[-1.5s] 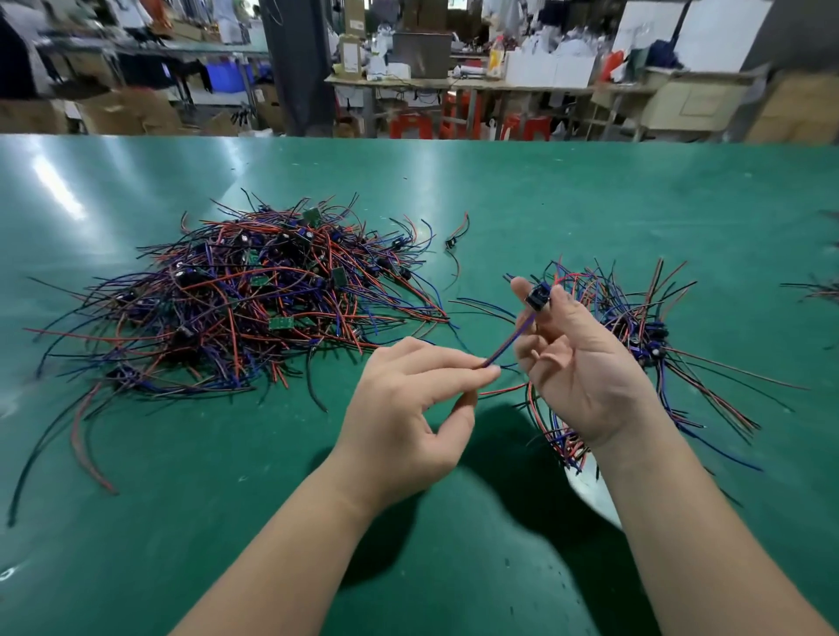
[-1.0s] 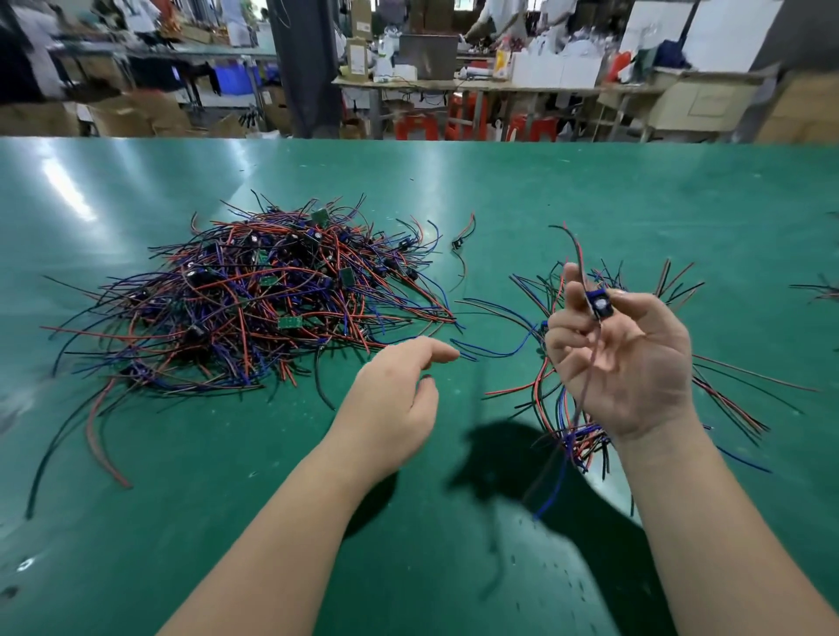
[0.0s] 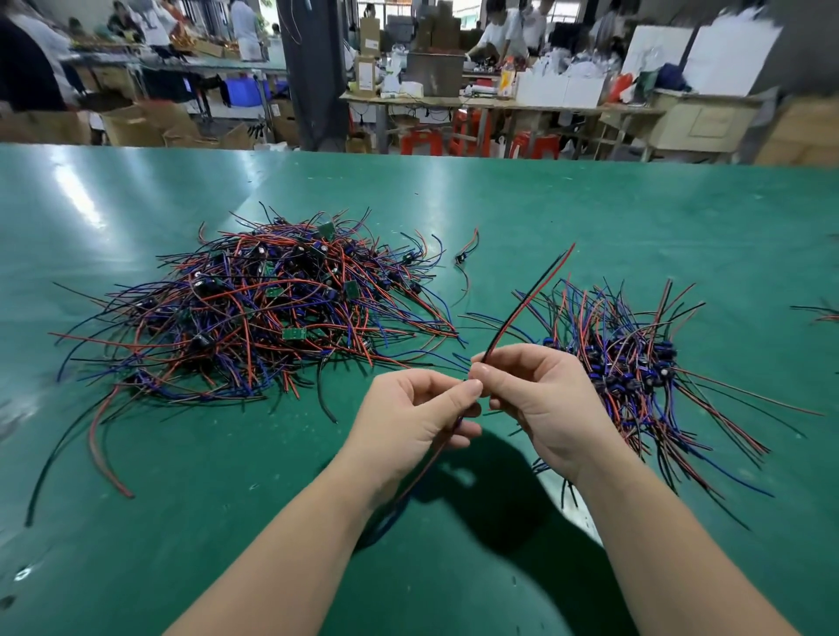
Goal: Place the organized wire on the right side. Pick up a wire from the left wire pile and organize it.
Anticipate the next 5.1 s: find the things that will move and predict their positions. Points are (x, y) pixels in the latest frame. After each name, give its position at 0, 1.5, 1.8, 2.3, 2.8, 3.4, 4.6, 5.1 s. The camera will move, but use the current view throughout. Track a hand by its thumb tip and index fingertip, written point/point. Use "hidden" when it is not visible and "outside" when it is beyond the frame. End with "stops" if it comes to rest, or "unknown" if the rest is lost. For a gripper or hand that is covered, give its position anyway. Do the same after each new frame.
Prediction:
small circuit board with red, black and blue wires: (473, 384) (478, 359) (497, 396) (505, 465) (450, 389) (639, 385) hidden hidden
small circuit board with red, black and blue wires: (294, 333) (294, 333) (294, 333) (294, 333) (294, 333) (294, 333) (307, 344) (427, 372)
left hand: (482, 387)/(476, 399) (472, 380)/(472, 369) (483, 397)/(495, 392) (514, 491)/(505, 484) (461, 410)/(461, 394) (363, 376)/(357, 342) (308, 328)/(308, 330) (529, 421)/(558, 386)
right hand: (475, 372)/(475, 368) (485, 350)/(483, 350) (490, 374)/(495, 378) (569, 327)/(565, 338) (453, 375)/(464, 363) (644, 388)/(638, 382) (588, 342)/(576, 340) (455, 396)/(433, 385)

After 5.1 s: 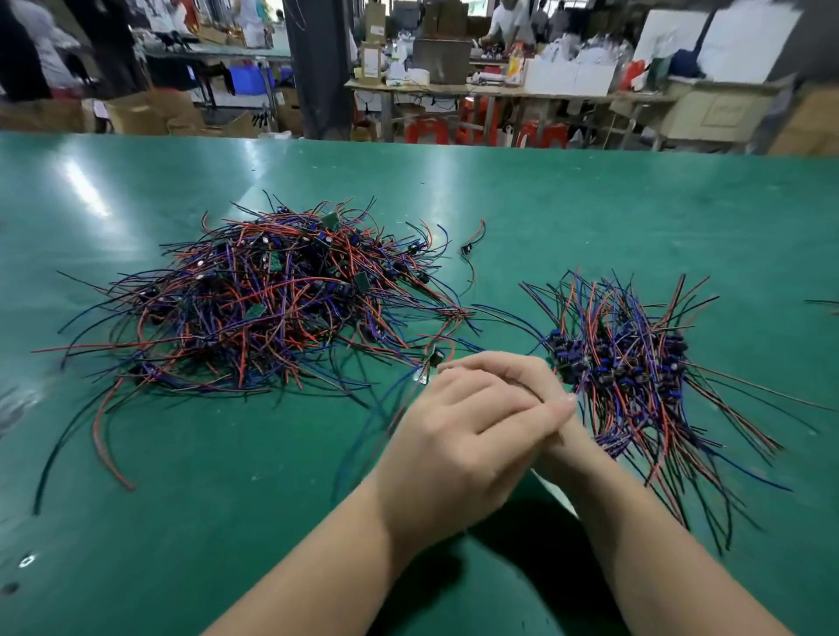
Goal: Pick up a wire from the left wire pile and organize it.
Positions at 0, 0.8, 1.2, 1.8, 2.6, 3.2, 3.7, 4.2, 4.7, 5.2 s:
small circuit board with red, black and blue wires: (433, 363) (547, 353) (484, 368) (451, 364) (485, 382) (507, 408) (436, 331) (522, 366) (489, 385) (515, 428)
left hand: (536, 414)/(567, 379) (335, 326)/(328, 324) (483, 378)/(476, 379) (454, 345)/(455, 364) (490, 389)/(488, 406) (517, 413)/(512, 429) (427, 327)/(436, 353) (479, 363)/(499, 356) (502, 397)/(487, 389) (522, 441)/(507, 431)
right hand: (461, 388)/(439, 377) (575, 297)/(562, 327) (520, 317)/(488, 351) (470, 384)/(442, 387) (511, 339)/(513, 346) (623, 307)/(606, 326) (475, 388)/(465, 361) (520, 335)/(491, 317) (481, 364)/(480, 363) (579, 317)/(591, 318)

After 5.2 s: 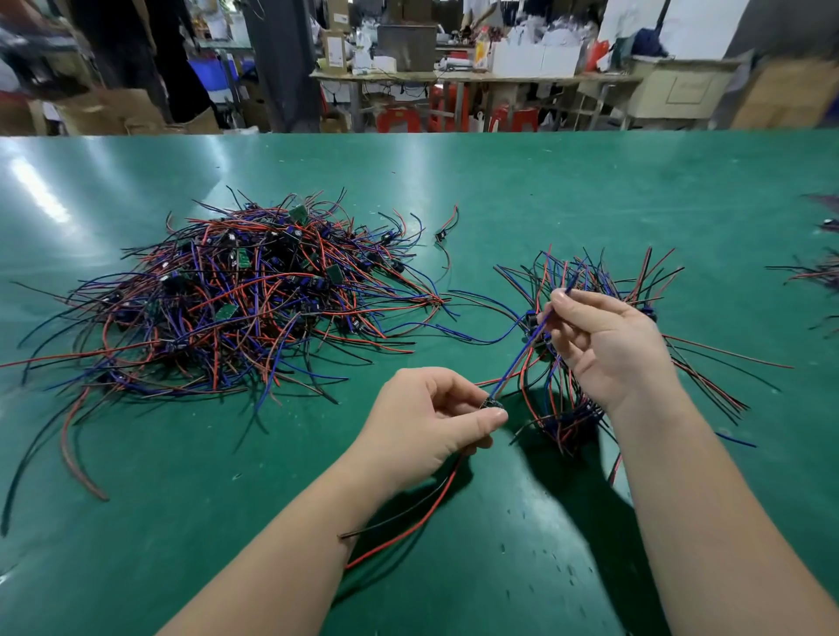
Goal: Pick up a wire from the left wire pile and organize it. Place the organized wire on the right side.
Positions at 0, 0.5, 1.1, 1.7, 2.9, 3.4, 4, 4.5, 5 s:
small circuit board with red, black and blue wires: (492, 405) (474, 402) (450, 364) (471, 351) hidden hidden hidden hidden hidden
small circuit board with red, black and blue wires: hidden hidden hidden hidden (456, 294) (474, 302) (451, 344) (449, 366) (471, 406)
left hand: (501, 418)/(486, 410) (489, 413)/(472, 405) (468, 368)/(450, 367) (456, 379)/(464, 344) (426, 344)/(427, 322) (446, 362)/(451, 340) (448, 344)/(452, 359) (450, 360)/(454, 368) (476, 397)/(472, 401)
right hand: (550, 294)/(562, 294) (566, 294)/(568, 309) (457, 338)/(465, 335) (467, 362)/(459, 340) (461, 337)/(442, 320) (490, 292)/(454, 338) (452, 343)/(452, 334) (522, 293)/(529, 301) (586, 281)/(570, 293)

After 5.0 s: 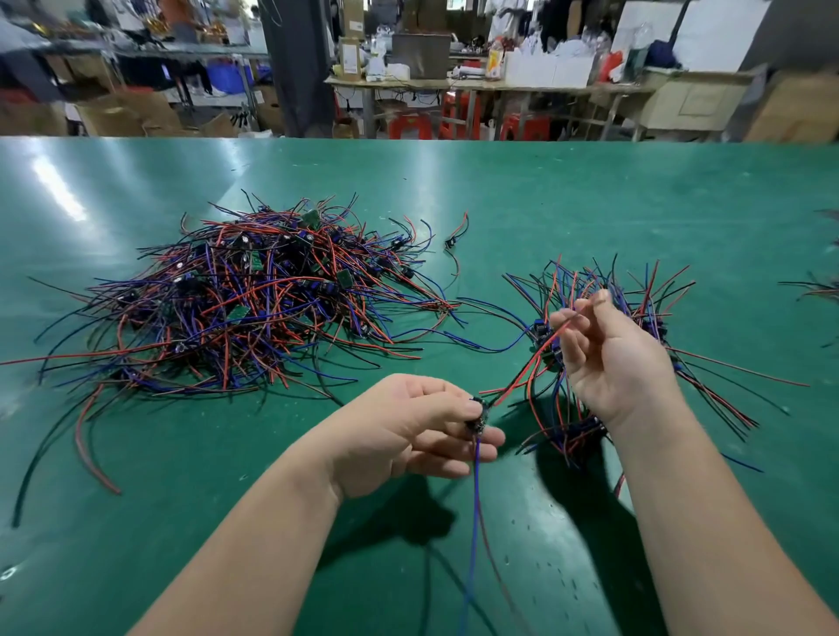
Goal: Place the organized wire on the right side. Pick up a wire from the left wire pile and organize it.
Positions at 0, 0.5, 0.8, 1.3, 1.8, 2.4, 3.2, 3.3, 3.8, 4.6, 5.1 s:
small circuit board with red, black and blue wires: (477, 416) (440, 339) (460, 368) (472, 377) (472, 393) (480, 429) (475, 370) (474, 372) (706, 319) hidden hidden
left hand: (482, 407)/(478, 410) (454, 345)/(433, 342) (486, 381)/(450, 394) (474, 379)/(470, 389) (476, 400)/(475, 409) (486, 441)/(474, 430) (463, 385)/(482, 355) (462, 386)/(479, 354) (382, 326)/(360, 367) (340, 360)/(341, 374) (507, 400)/(522, 398)
right hand: (595, 293)/(579, 305) (461, 337)/(460, 336) (465, 346)/(454, 347) (466, 360)/(471, 346) (460, 372)/(460, 370) (562, 307)/(580, 316) (472, 347)/(469, 350) (465, 347)/(470, 350) (701, 319)/(697, 294) (529, 338)/(519, 328) (445, 385)/(421, 361)

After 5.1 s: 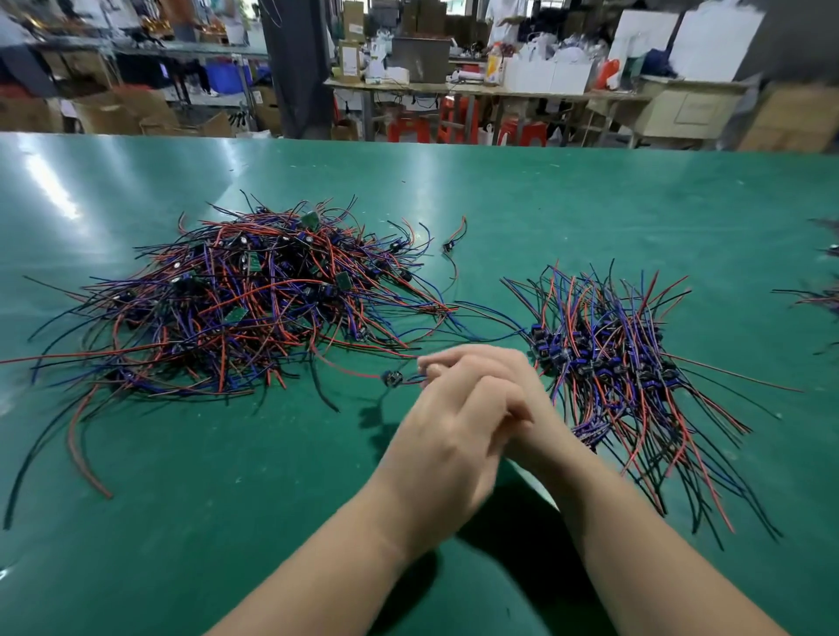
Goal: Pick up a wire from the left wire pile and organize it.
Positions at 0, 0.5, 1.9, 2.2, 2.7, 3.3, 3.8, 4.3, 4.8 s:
small circuit board with red, black and blue wires: (392, 378) (455, 371) (478, 398) (483, 389) (502, 435) (462, 352) (470, 345) (463, 376) (482, 411)
left hand: (507, 404)/(522, 402) (451, 355)/(456, 357) (486, 383)/(501, 403) (498, 399)/(492, 409) (522, 445)/(509, 458) (474, 361)/(467, 346) (500, 394)/(470, 372) (479, 386)/(471, 384) (495, 427)/(488, 420)
right hand: (444, 389)/(420, 365) (509, 311)/(498, 311) (466, 365)/(480, 370) (480, 348)/(502, 356) (578, 299)/(597, 311) (509, 333)/(512, 326) (484, 334)/(474, 322) (469, 362)/(474, 367) (579, 301)/(576, 310)

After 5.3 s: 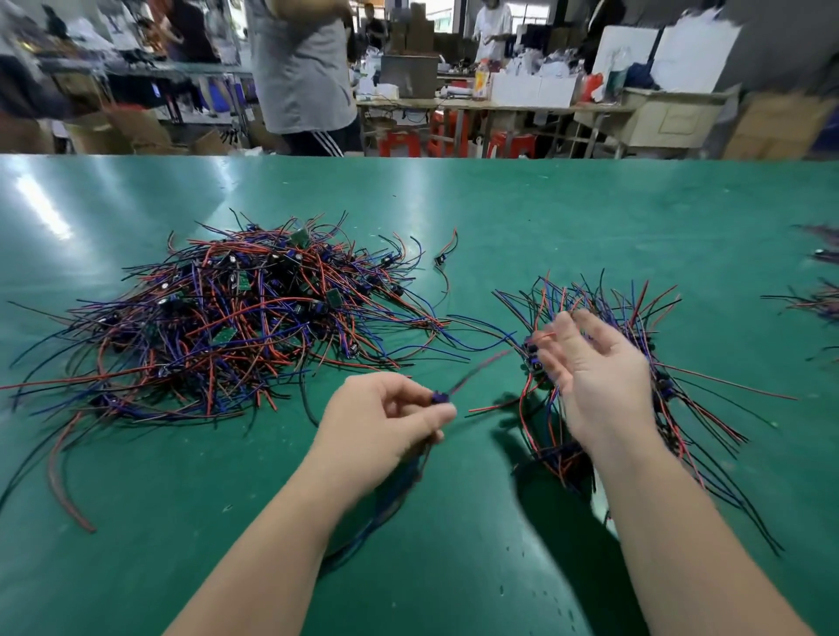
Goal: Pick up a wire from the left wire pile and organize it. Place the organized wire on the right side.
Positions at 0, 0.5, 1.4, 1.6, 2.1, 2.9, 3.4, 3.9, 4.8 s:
small circuit board with red, black and blue wires: (440, 399) (457, 373) (532, 367) hidden hidden hidden hidden hidden hidden
small circuit board with red, black and blue wires: hidden hidden hidden hidden (329, 372) (424, 334) (444, 374) (458, 358) (466, 427)
left hand: (453, 414)/(440, 410) (460, 420)/(463, 362) (296, 399)/(302, 385) (318, 384)/(301, 401) (392, 417)/(350, 447) (398, 360)/(412, 341) (455, 384)/(453, 402) (440, 375)/(467, 391) (484, 440)/(473, 445)
right hand: (554, 318)/(569, 312) (455, 367)/(452, 361) (531, 362)/(529, 351) (522, 361)/(516, 352) (485, 371)/(475, 364) (439, 368)/(433, 354) (447, 365)/(431, 355) (475, 349)/(460, 342) (504, 341)/(512, 345)

